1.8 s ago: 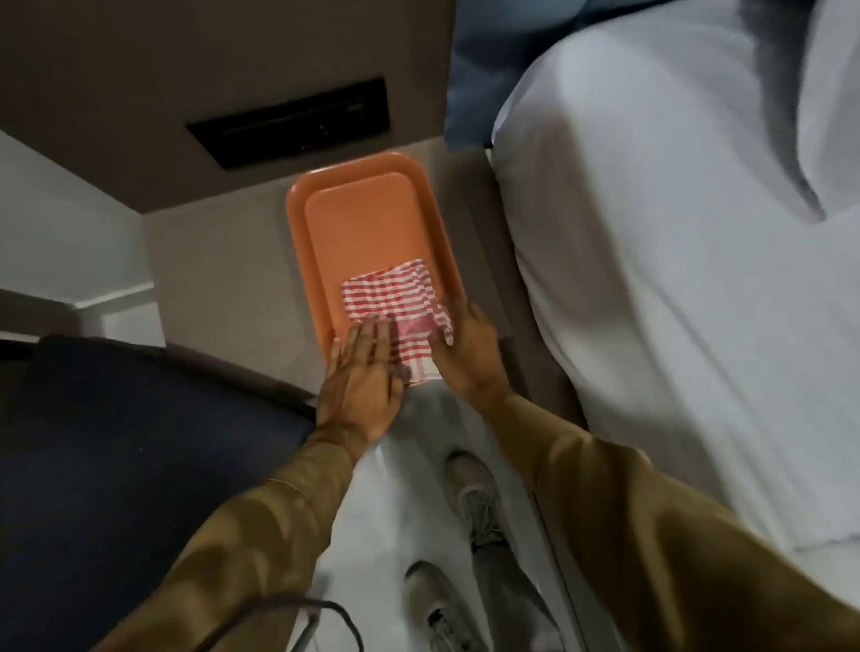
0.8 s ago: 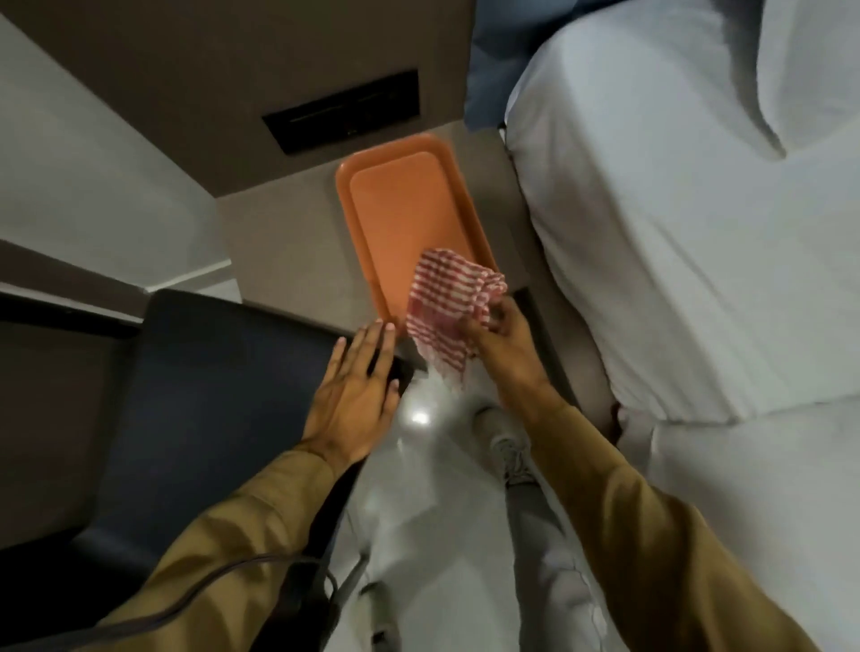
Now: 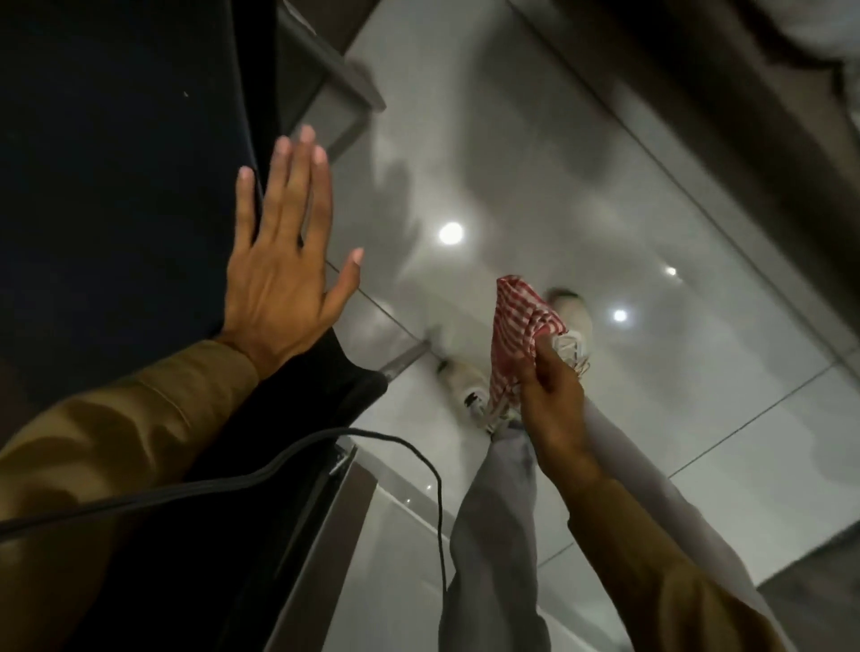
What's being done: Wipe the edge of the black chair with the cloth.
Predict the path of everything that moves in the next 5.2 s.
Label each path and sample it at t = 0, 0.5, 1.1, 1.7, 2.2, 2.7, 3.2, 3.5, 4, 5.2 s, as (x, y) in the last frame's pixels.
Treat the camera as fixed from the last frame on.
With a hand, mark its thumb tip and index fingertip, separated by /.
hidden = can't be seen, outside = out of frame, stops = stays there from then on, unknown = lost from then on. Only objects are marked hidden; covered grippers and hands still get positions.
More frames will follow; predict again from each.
red and white striped cloth: (519, 336) (402, 374) (408, 342) (403, 344) (401, 368) (402, 347) (412, 346) (396, 352) (414, 341) (401, 351)
left hand: (355, 242)/(309, 152) (353, 260)/(299, 177) (343, 257)/(295, 175) (345, 256)/(298, 172) (345, 257)/(302, 173) (345, 259)/(305, 174) (340, 257)/(292, 173) (330, 251)/(268, 170) (333, 252)/(273, 169) (331, 252)/(283, 170)
right hand: (521, 351)/(520, 331) (409, 413)/(390, 394) (417, 369)/(411, 355) (410, 371)/(405, 362) (403, 400)/(384, 377) (411, 362)/(405, 355) (417, 360)/(412, 356) (408, 375)/(391, 365) (417, 357)/(413, 353) (407, 376)/(401, 367)

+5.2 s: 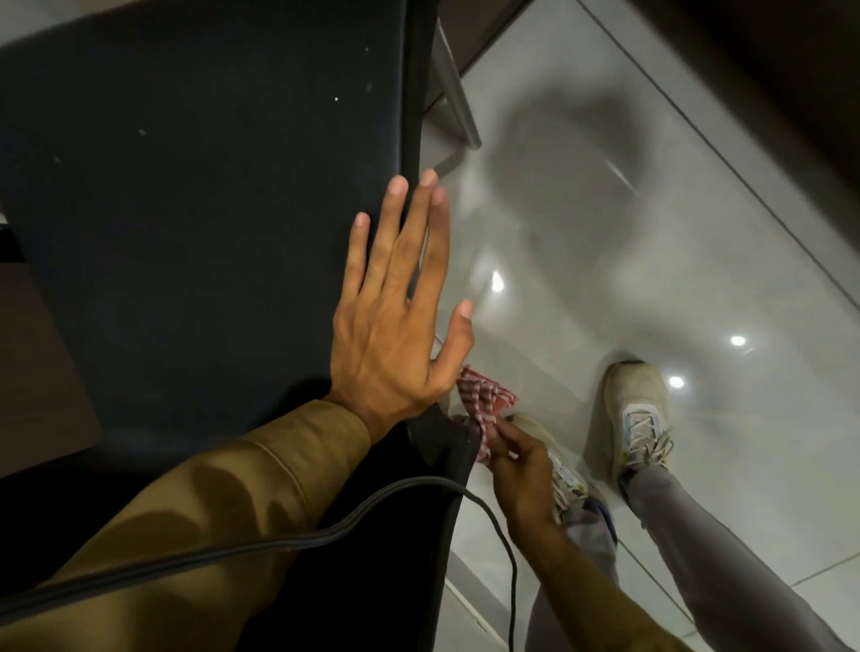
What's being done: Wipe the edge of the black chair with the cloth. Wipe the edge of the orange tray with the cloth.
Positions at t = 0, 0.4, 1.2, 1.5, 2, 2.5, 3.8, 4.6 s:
red and white striped cloth: (482, 406) (483, 400) (564, 195) (519, 22) (464, 36) outside (473, 81) (470, 82)
left hand: (461, 290)/(426, 193) (469, 297)/(434, 196) outside outside outside outside outside outside
right hand: (490, 436)/(481, 425) (491, 412)/(484, 419) (579, 204)/(574, 198) (538, 45)/(537, 28) (473, 70)/(461, 59) outside (482, 105)/(477, 107) (471, 104)/(468, 107)

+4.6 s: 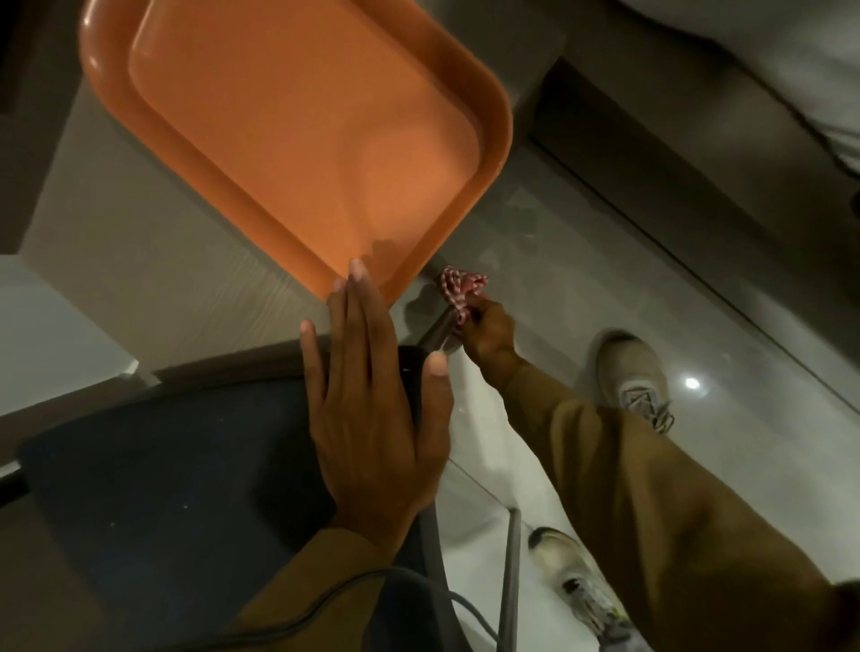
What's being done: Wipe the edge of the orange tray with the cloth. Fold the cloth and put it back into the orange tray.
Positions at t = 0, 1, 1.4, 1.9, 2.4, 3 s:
red and white striped cloth: (461, 292) (444, 308) (450, 341) (452, 186) (340, 157) (238, 73)
left hand: (432, 349)/(360, 282) (434, 346)/(365, 275) (413, 341)/(368, 276) (373, 223)/(335, 182) (328, 217)/(243, 156) (230, 161)/(169, 103)
right hand: (464, 318)/(462, 309) (458, 344)/(438, 328) (475, 354)/(435, 329) outside/(422, 77) (343, 81)/(336, 48) (262, 58)/(273, 7)

